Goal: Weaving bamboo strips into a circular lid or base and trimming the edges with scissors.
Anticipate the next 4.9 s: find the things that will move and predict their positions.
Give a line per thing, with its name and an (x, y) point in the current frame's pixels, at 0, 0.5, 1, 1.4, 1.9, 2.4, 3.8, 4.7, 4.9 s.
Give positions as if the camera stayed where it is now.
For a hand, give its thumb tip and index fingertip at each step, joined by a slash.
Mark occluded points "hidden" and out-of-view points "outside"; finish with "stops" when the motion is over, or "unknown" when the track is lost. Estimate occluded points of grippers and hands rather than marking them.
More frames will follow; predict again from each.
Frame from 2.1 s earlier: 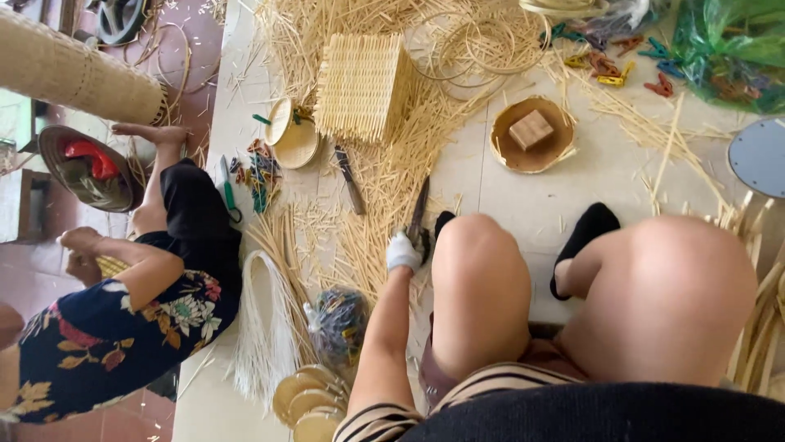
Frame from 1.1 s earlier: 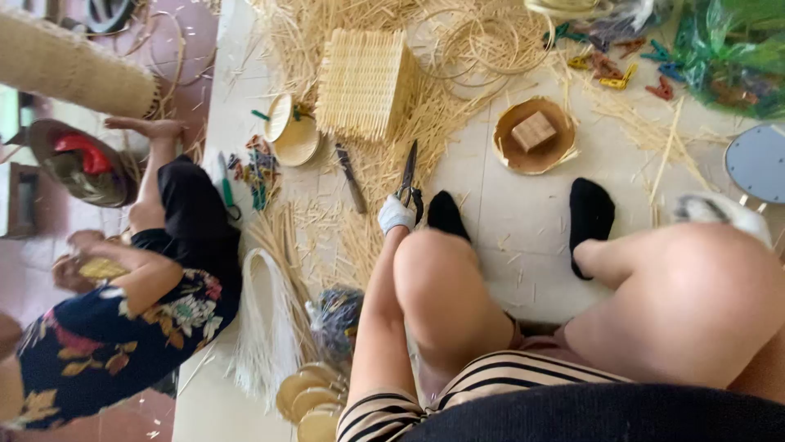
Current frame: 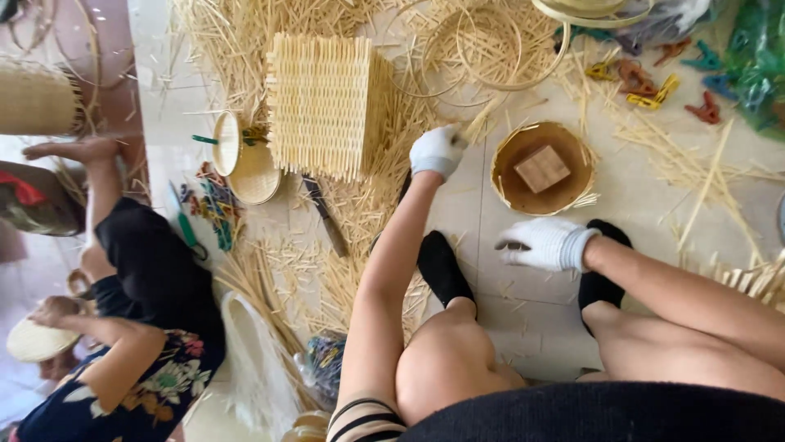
large black scissors: (404, 190) (404, 190) (404, 190) (404, 190) (404, 190) (404, 190) (383, 239) (410, 256) (422, 251)
round wooden mold with block handle: (542, 168) (542, 168) (542, 168) (542, 168) (542, 168) (542, 168) (517, 175) (513, 178) (504, 181)
round woven bamboo lid: hidden hidden hidden hidden hidden hidden (521, 176) (511, 191) (507, 194)
small bunch of bamboo strips: (481, 120) (502, 203) (529, 221) (474, 162) hidden hidden hidden hidden hidden
left hand: (460, 145)/(456, 145) (482, 237)/(486, 235) (495, 259)/(506, 260) (477, 220)/(481, 221) (357, 308)/(349, 309) (413, 260)/(407, 260) (396, 254)/(378, 241) (439, 268)/(423, 265) (434, 264)/(428, 256)
right hand: (504, 257)/(499, 245) (517, 175)/(508, 167) (528, 176)/(501, 176) (492, 226)/(484, 239) (520, 212)/(532, 176) (526, 223)/(539, 182) (538, 241)/(534, 216) (536, 198)/(541, 176) (525, 195)/(522, 176)

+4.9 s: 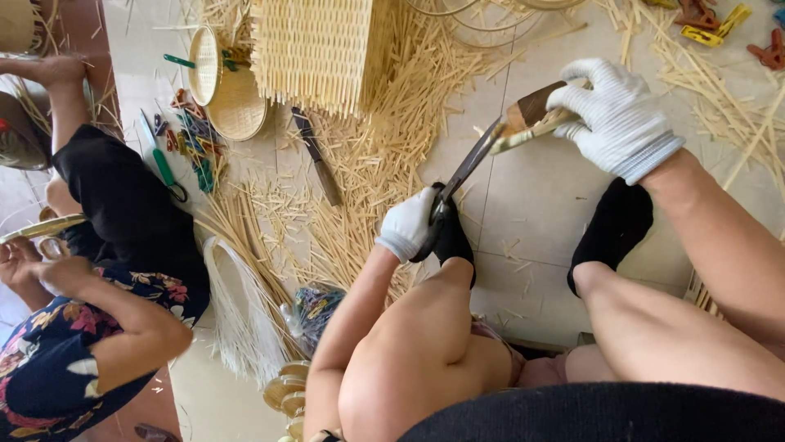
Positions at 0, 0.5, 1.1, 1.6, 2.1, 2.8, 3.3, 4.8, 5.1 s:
large black scissors: (454, 184) (489, 185) (490, 190) (490, 193) (494, 192) (493, 199) (492, 202) (495, 203) (503, 194)
round wooden mold with block handle: (537, 110) (523, 122) (528, 124) (538, 116) (538, 114) (545, 120) (541, 127) (553, 114) (545, 120)
round woven bamboo lid: (537, 128) (547, 139) (546, 144) (551, 142) (553, 142) (557, 151) stops
left hand: (442, 208)/(435, 199) (478, 203)/(468, 188) (469, 214)/(461, 202) (474, 212)/(463, 204) (482, 211)/(473, 199) (474, 219)/(461, 216) (476, 221)/(467, 209) (480, 220)/(468, 216) (489, 211)/(479, 203)
right hand: (558, 130)/(558, 106) (552, 159)/(552, 98) (553, 165)/(564, 105) (555, 167)/(568, 105) (551, 172)/(585, 90) (578, 165)/(589, 106) (575, 169)/(581, 125) (564, 181)/(580, 108) (565, 176)/(603, 100)

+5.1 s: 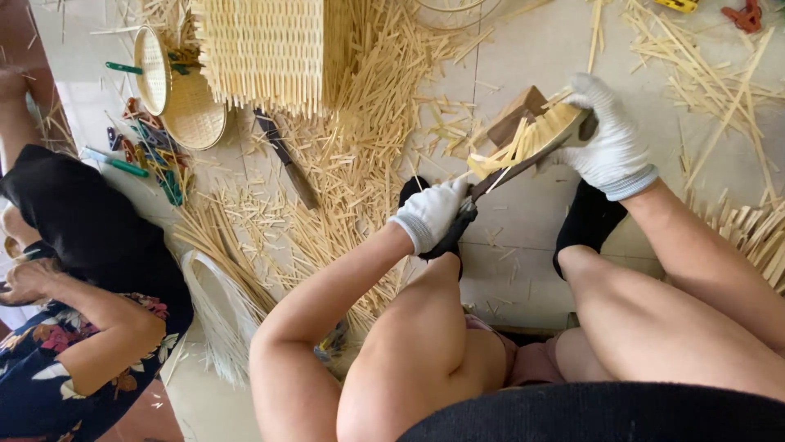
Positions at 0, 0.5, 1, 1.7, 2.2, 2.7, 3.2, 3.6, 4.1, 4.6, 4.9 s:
large black scissors: (481, 189) (482, 190) (483, 193) (415, 175) (459, 133) (459, 133) (428, 180) (471, 200) (465, 200) (500, 193) (493, 198)
round wooden mold with block handle: (519, 124) (523, 129) (536, 129) (538, 114) (513, 127) (517, 127) (574, 109) (568, 121) (569, 114) (561, 124) (558, 123)
round woven bamboo lid: (534, 140) (543, 142) (554, 141) (544, 134) (509, 146) (513, 148) (582, 123) (585, 133) (584, 128) (576, 138) (572, 141)
left hand: (469, 206)/(458, 198) (472, 210)/(466, 188) (472, 210)/(462, 193) (418, 206)/(404, 196) (488, 172)/(489, 155) (481, 171)/(473, 157) (426, 218)/(409, 205) (456, 219)/(446, 206) (454, 213)/(450, 192) (492, 209)/(480, 191) (483, 216)/(470, 210)
right hand: (543, 163)/(576, 84) (547, 161)/(558, 110) (554, 161)/(597, 84) (562, 140)/(581, 108) (526, 156)/(540, 124) (536, 150)/(549, 127) (591, 141)/(624, 100) (594, 148)/(621, 103) (598, 140)/(617, 99) (580, 154)/(609, 108) (577, 156)/(601, 110)

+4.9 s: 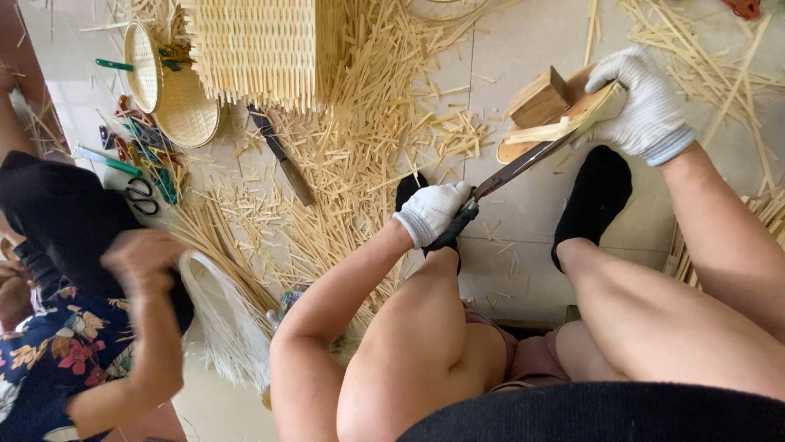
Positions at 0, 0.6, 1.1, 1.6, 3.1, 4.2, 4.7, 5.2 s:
large black scissors: (486, 188) (486, 183) (490, 188) (491, 192) (398, 138) (499, 96) stops
round wooden mold with block handle: (552, 108) (551, 105) (548, 111) (546, 114) (603, 101) (525, 152) (521, 160) (533, 154)
round woven bamboo lid: (567, 126) (567, 123) (559, 129) (557, 134) (603, 124) (520, 104) (518, 113) (518, 127)
left hand: (477, 205)/(464, 200) (471, 201)/(465, 191) (475, 206)/(464, 199) (472, 209)/(463, 204) (377, 157)/(369, 161) (482, 115)/(488, 109) (499, 112)/(498, 117) (523, 132)/(502, 103)
right hand: (572, 142)/(595, 93) (568, 142)/(591, 83) (566, 137)/(587, 102) (569, 138)/(590, 103) (656, 124)/(661, 88) (546, 102)/(541, 97) (543, 111)/(544, 124) (546, 103)/(543, 103)

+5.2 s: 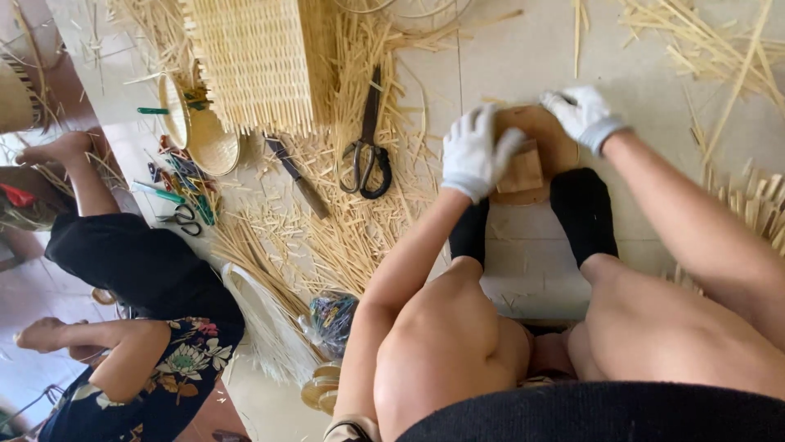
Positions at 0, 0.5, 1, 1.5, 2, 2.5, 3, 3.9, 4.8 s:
round wooden mold with block handle: (525, 157) (518, 144) (372, 125) stops
round woven bamboo lid: (515, 131) (517, 143) (519, 155) (514, 157) (516, 157) (513, 151) (515, 161) (515, 162) (518, 143)
left hand: (515, 136)/(494, 110) (528, 169)/(539, 150) (421, 125)/(422, 105) (479, 120)/(475, 120) (464, 158)/(462, 153) (472, 118)/(474, 101) (494, 123)/(494, 112) (485, 116)/(483, 114) (474, 109)/(471, 106)
right hand: (544, 102)/(543, 102) (540, 101)/(539, 97) (521, 101)/(520, 97) (516, 102)/(525, 99) (565, 135)/(571, 126) (566, 135)/(583, 135) (540, 113)/(536, 103) (533, 107)/(537, 104) (555, 99)/(563, 95)

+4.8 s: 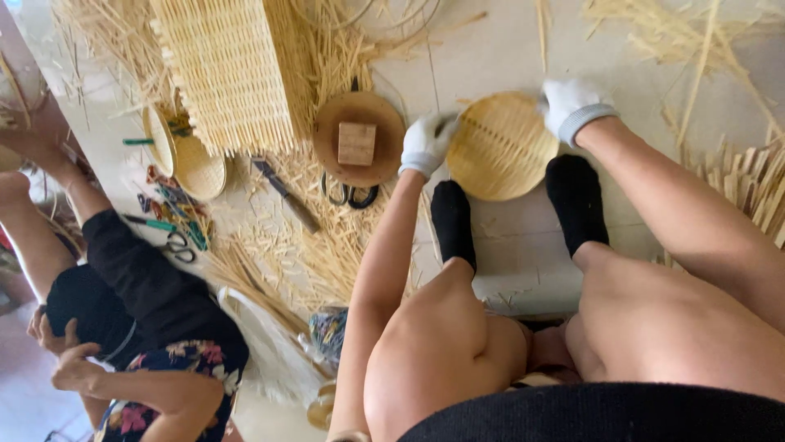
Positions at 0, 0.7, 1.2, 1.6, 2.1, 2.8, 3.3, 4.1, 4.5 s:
round woven bamboo lid: (502, 146) (507, 151) (515, 141) (507, 144) (511, 151) (516, 158) (520, 163) (518, 164) (513, 166)
left hand: (455, 116)/(453, 114) (461, 130)/(459, 122) (470, 138)/(470, 116) (464, 139)/(462, 119) (464, 137)/(460, 127) (467, 139)/(465, 134) (470, 143)/(467, 139) (481, 136)/(478, 129) (479, 136)/(477, 131)
right hand: (534, 100)/(542, 95) (562, 109)/(569, 92) (744, 251)/outside (774, 257)/(775, 254) (783, 11)/(780, 11) (558, 92)/(551, 94) (539, 109)/(539, 106) (528, 107)/(533, 104) (529, 121)/(531, 113)

